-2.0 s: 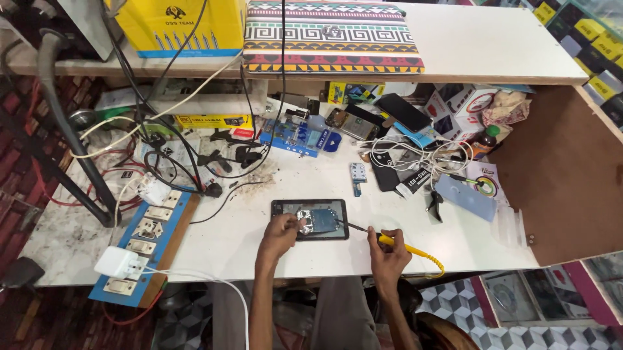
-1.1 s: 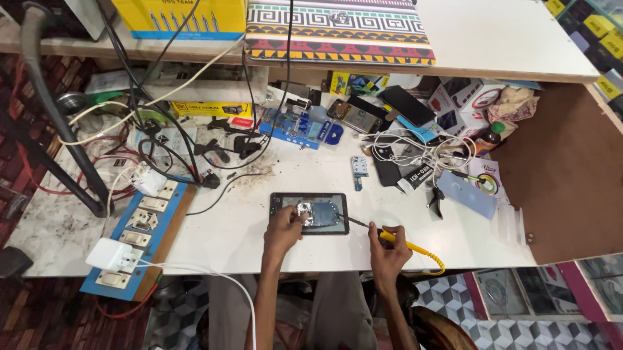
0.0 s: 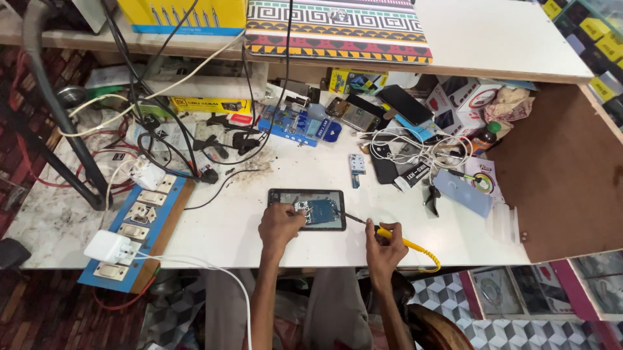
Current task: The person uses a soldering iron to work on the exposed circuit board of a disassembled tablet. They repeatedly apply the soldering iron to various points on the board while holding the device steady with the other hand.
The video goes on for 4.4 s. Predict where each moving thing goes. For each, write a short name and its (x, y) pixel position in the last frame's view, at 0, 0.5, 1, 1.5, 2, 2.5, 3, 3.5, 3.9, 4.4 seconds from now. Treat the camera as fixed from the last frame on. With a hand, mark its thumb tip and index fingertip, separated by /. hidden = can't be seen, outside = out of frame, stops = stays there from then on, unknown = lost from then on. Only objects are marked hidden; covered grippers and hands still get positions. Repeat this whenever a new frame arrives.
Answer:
right hand: (371, 221)/(380, 228) (374, 219)/(382, 227) (379, 211)/(386, 220) (377, 214)/(385, 223) (376, 212)/(385, 220) (367, 213)/(379, 220) (366, 213)/(377, 219) (365, 213)/(377, 219) (368, 213)/(379, 220) (371, 212)/(380, 220)

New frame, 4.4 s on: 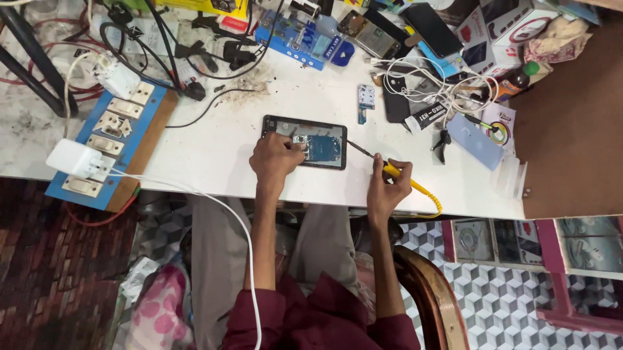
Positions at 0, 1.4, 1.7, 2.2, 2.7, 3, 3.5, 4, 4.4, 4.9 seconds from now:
left hand: (303, 146)/(294, 151) (304, 150)/(294, 155) (305, 151)/(294, 153) (303, 151)/(294, 154) (302, 151)/(294, 155) (303, 151)/(293, 156) (303, 148)/(295, 156) (297, 144)/(289, 153) (295, 145)/(290, 153) (294, 157)/(289, 167)
right hand: (378, 157)/(386, 166) (377, 157)/(386, 166) (375, 157)/(385, 167) (375, 158)/(386, 166) (374, 158)/(384, 167) (376, 158)/(384, 168) (392, 159)/(396, 163) (384, 157)/(393, 163) (378, 160)/(387, 167) (375, 158)/(383, 166)

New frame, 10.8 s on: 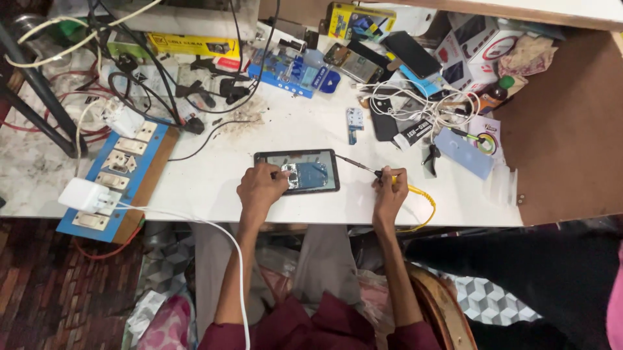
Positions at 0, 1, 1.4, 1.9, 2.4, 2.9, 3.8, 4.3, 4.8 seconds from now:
right hand: (386, 168)/(383, 178) (370, 173)/(371, 181) stops

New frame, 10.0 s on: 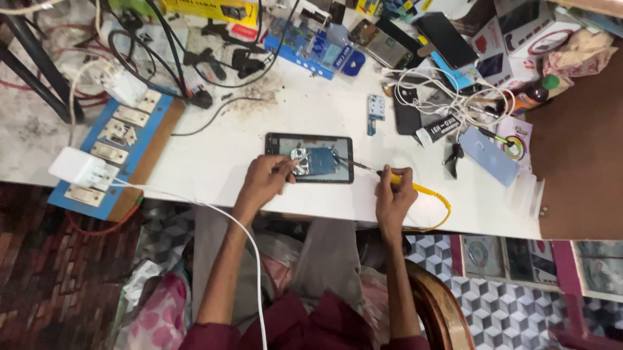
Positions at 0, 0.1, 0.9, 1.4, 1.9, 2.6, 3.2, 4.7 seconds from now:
blue circuit board: (314, 161) (314, 160) (314, 162) (316, 161) (315, 161) (315, 159) (321, 148) (317, 155)

